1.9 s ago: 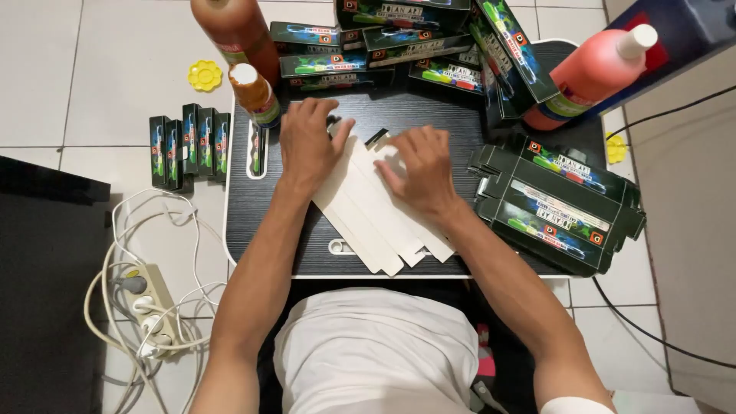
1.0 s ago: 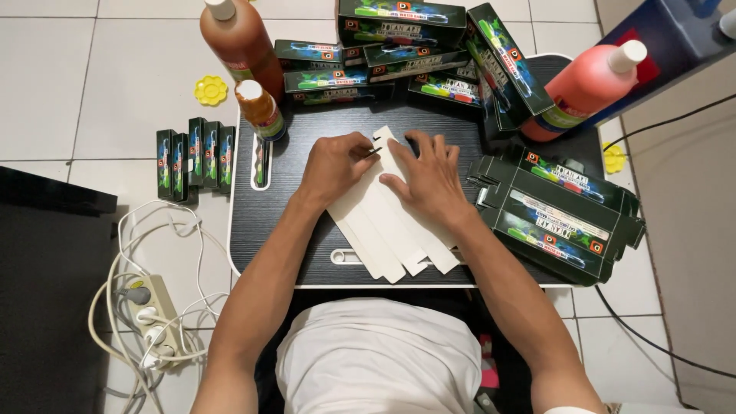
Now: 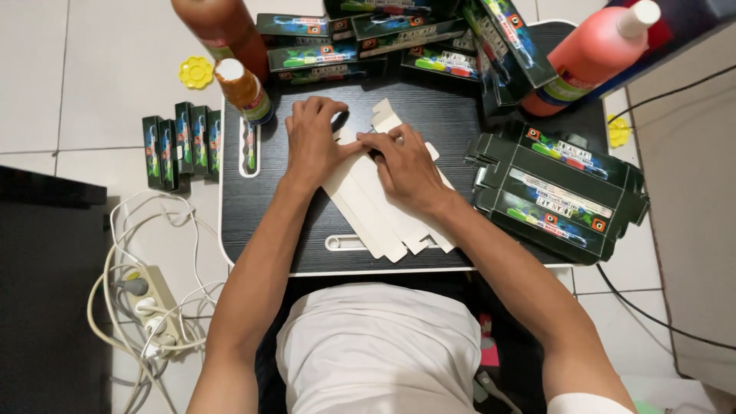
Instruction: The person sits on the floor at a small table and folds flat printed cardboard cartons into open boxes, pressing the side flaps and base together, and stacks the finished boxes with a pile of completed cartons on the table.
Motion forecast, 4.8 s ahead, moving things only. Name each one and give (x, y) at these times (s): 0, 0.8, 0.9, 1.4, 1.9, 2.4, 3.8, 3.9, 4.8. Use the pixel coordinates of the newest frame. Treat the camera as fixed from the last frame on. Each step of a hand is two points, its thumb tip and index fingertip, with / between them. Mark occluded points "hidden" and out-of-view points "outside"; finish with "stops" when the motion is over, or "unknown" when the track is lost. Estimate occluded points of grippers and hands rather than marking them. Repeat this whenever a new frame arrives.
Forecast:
flat printed cardboard carton with white inside: (383, 187) (381, 182) (380, 182) (382, 180) (382, 183) (388, 187) (395, 176) stops
left hand: (364, 145)/(347, 111) (362, 144)/(342, 111) (360, 143)/(343, 111) (364, 144)/(343, 113) (361, 141)/(346, 108) (357, 131)/(354, 115) (355, 142)/(345, 108) stops
right hand: (382, 157)/(361, 143) (360, 156)/(367, 135) (359, 160)/(361, 138) (363, 145)/(371, 131) (374, 150)/(385, 156) (371, 157)/(375, 139) (376, 157)/(360, 127) (376, 155)/(364, 123) (373, 155)/(371, 121)

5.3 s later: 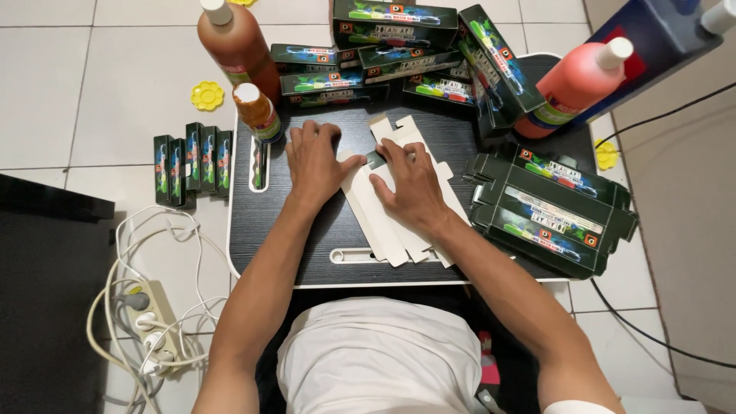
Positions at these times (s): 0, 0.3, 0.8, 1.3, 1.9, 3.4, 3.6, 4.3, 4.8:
flat printed cardboard carton with white inside: (397, 193) (398, 194) (398, 191) (398, 191) (398, 192) (395, 193) (381, 185) (376, 169) (387, 192)
left hand: (360, 161)/(338, 136) (355, 161)/(342, 153) (355, 164)/(348, 160) (353, 167)/(337, 161) (345, 171)/(344, 166) (347, 152)/(346, 139) (343, 129)/(343, 118) (349, 121)/(338, 103) (354, 150)/(346, 138)
right hand: (373, 176)/(380, 144) (377, 169)/(384, 151) (369, 178)/(367, 160) (368, 178)/(362, 158) (368, 188)/(352, 161) (365, 187)/(378, 145) (362, 225)/(368, 153) (422, 171)/(422, 116) (417, 154)/(433, 123)

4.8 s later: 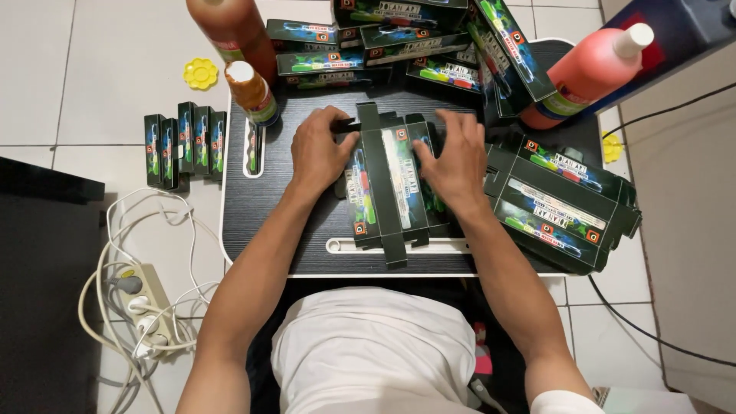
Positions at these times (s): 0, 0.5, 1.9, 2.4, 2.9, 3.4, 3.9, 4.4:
flat printed cardboard carton with white inside: (388, 182) (390, 180) (392, 181) (392, 180) (392, 182) (396, 182) (399, 183) (403, 183)
left hand: (355, 138)/(347, 125) (363, 140)/(354, 139) (352, 135)/(343, 156) (355, 143)/(334, 156) (355, 127)/(341, 129) (358, 140)/(373, 125) (364, 142)/(361, 139) (372, 155)/(367, 145)
right hand: (420, 144)/(438, 112) (382, 158)/(393, 136) (354, 165)/(362, 127) (357, 165)/(369, 129) (384, 154)/(396, 128) (391, 157)/(393, 112) (388, 159)/(385, 152) (374, 171)/(373, 131)

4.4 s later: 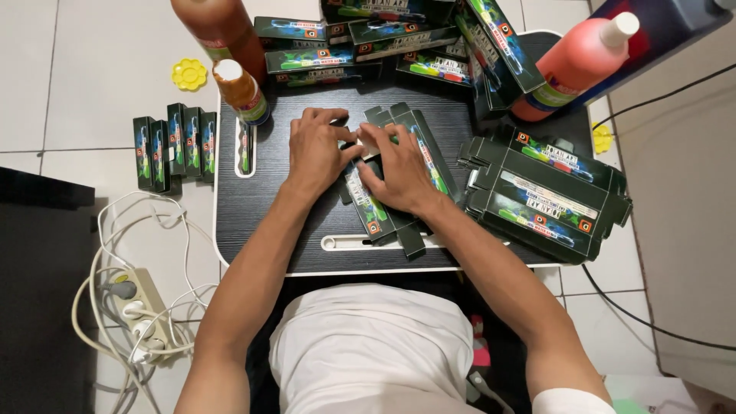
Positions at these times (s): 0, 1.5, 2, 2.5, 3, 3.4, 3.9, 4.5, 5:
flat printed cardboard carton with white inside: (394, 178) (391, 180) (388, 189) (386, 187) (380, 183) (377, 184) (366, 197) (372, 193) (371, 187)
left hand: (363, 150)/(357, 140) (378, 160)/(365, 141) (356, 119)/(356, 114) (359, 128)/(359, 121) (343, 108)/(346, 115) (332, 95)/(339, 106) (342, 98)/(342, 104) (373, 139)/(358, 116) (356, 132)/(354, 134)
right hand: (365, 166)/(363, 126) (377, 136)/(382, 108) (361, 152)/(362, 138) (360, 152)/(363, 141) (381, 136)/(389, 117) (380, 136)/(408, 99) (386, 145)/(411, 101) (394, 136)/(398, 113) (392, 136)/(399, 118)

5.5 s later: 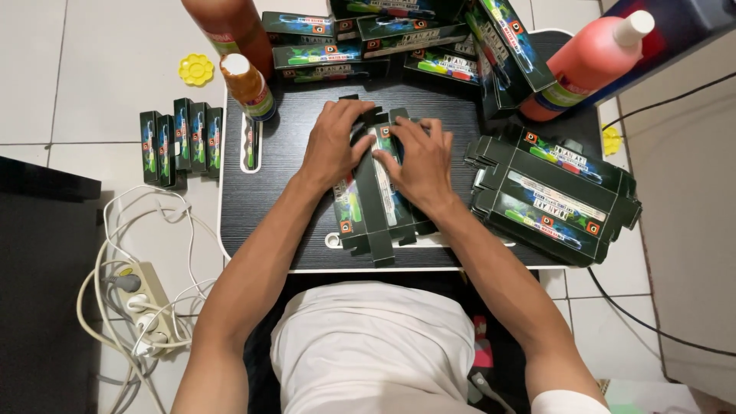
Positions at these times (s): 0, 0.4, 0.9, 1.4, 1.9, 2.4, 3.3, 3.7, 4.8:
flat printed cardboard carton with white inside: (381, 182) (383, 177) (386, 178) (385, 175) (385, 176) (375, 184) (368, 185) (367, 192) (373, 188)
left hand: (372, 139)/(373, 104) (374, 141)/(373, 137) (373, 139)/(371, 138) (375, 136)/(370, 136) (374, 133)/(368, 136) (368, 126)/(367, 123) (358, 118)/(357, 101) (373, 128)/(370, 121) (380, 139)/(378, 135)
right hand: (375, 151)/(389, 129) (379, 151)/(392, 114) (380, 153)/(376, 120) (378, 152)/(380, 119) (380, 148)/(388, 117) (383, 138)/(399, 106) (392, 135)/(406, 106) (390, 136)/(396, 116) (398, 137)/(397, 111)

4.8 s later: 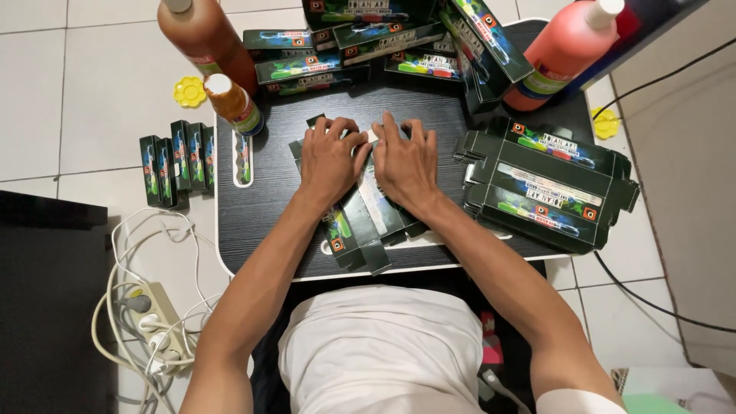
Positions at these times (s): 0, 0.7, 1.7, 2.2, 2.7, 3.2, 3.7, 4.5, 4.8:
flat printed cardboard carton with white inside: (365, 193) (360, 201) (401, 108) (386, 199) (372, 196) (367, 196) stops
left hand: (367, 144)/(364, 141) (360, 127)/(355, 132) (331, 109)/(329, 104) (337, 137)/(329, 111) (350, 143)/(337, 106) (346, 126)/(338, 100) (357, 141)/(351, 133) (364, 145)/(358, 156) (365, 149)/(357, 155)
right hand: (383, 141)/(381, 115) (369, 147)/(391, 103) (455, 118)/(472, 108) (398, 148)/(379, 137) (386, 158)/(386, 138) (382, 161)/(388, 147) (378, 157)/(387, 124) (375, 165)/(363, 135) (374, 149)/(369, 127)

